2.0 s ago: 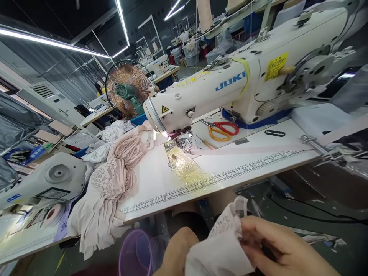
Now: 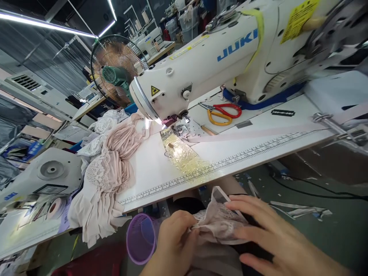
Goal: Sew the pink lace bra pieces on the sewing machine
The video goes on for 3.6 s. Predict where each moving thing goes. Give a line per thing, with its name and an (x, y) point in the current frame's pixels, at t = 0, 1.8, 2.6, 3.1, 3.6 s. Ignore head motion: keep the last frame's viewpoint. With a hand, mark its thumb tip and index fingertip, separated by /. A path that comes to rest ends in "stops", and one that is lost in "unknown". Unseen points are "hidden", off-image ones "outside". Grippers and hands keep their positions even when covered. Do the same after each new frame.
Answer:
pink lace bra piece: (217, 234) (260, 268) (245, 249) (228, 251) (223, 242)
left hand: (194, 229)/(201, 229) outside (200, 240)/(207, 238) (199, 240)/(201, 236) (191, 237)/(195, 236)
right hand: (243, 241)/(233, 230) (269, 241)/(274, 246) (255, 215)/(250, 205) unknown

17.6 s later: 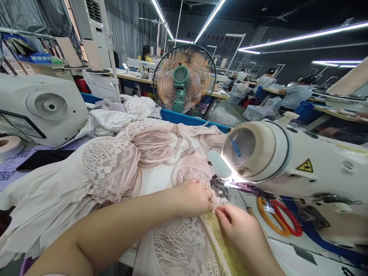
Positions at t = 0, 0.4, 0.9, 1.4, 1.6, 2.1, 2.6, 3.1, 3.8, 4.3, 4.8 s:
pink lace bra piece: (184, 221) (184, 222) (184, 219) (188, 216) (189, 215) (189, 216) (195, 212) (197, 217) (197, 215) (197, 215) (202, 212)
left hand: (206, 209)/(205, 211) (207, 209)/(207, 208) (206, 198)/(208, 197) (202, 187)/(205, 186) (200, 183)/(201, 181) (216, 195)/(209, 200) (210, 183)/(200, 192) (201, 203)/(209, 195) (203, 209)/(206, 195) (203, 205)/(206, 194) (217, 211)/(211, 197)
right hand: (219, 209)/(218, 220) (218, 214)/(213, 208) (215, 218)/(213, 199) (232, 231)/(220, 220) (234, 231)/(221, 226) (223, 219)/(222, 207) (215, 233)/(213, 215) (218, 225)/(211, 210) (220, 219)/(212, 202) (221, 215)/(211, 198) (222, 212)/(212, 196)

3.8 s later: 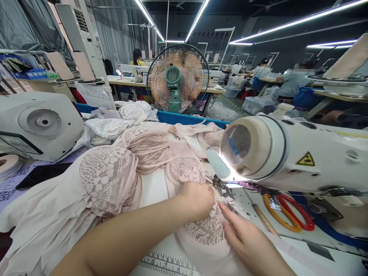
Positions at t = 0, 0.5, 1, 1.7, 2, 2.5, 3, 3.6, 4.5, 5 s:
pink lace bra piece: (202, 219) (202, 219) (206, 214) (209, 206) (209, 205) (206, 199) (202, 191) (202, 190) (196, 177) (196, 169)
left hand: (207, 211)/(209, 196) (207, 207)/(210, 195) (221, 214)/(214, 198) (203, 233)/(208, 188) (201, 231)/(207, 188) (203, 222)/(203, 177) (201, 205)/(201, 167) (199, 188)/(196, 160) (232, 270)/(221, 233) (220, 238)/(217, 213)
right hand: (225, 220)/(216, 203) (226, 216)/(215, 199) (227, 212)/(216, 197) (236, 228)/(221, 214) (237, 229)/(220, 214) (237, 222)/(220, 204) (242, 228)/(219, 200) (244, 238)/(218, 211) (245, 257)/(226, 238) (237, 243)/(224, 228)

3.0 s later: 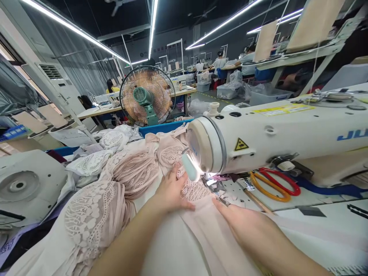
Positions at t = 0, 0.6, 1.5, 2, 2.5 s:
pink lace bra piece: (195, 198) (196, 196) (186, 185) (184, 177) (180, 172)
left hand: (197, 213)/(188, 173) (191, 195)/(182, 168) (241, 275)/(223, 236) (221, 242)/(214, 215) (206, 214)/(211, 205)
right hand: (242, 222)/(215, 200) (247, 232)/(217, 212) (253, 253)/(230, 240) (240, 241)/(225, 229) (231, 219)/(215, 206)

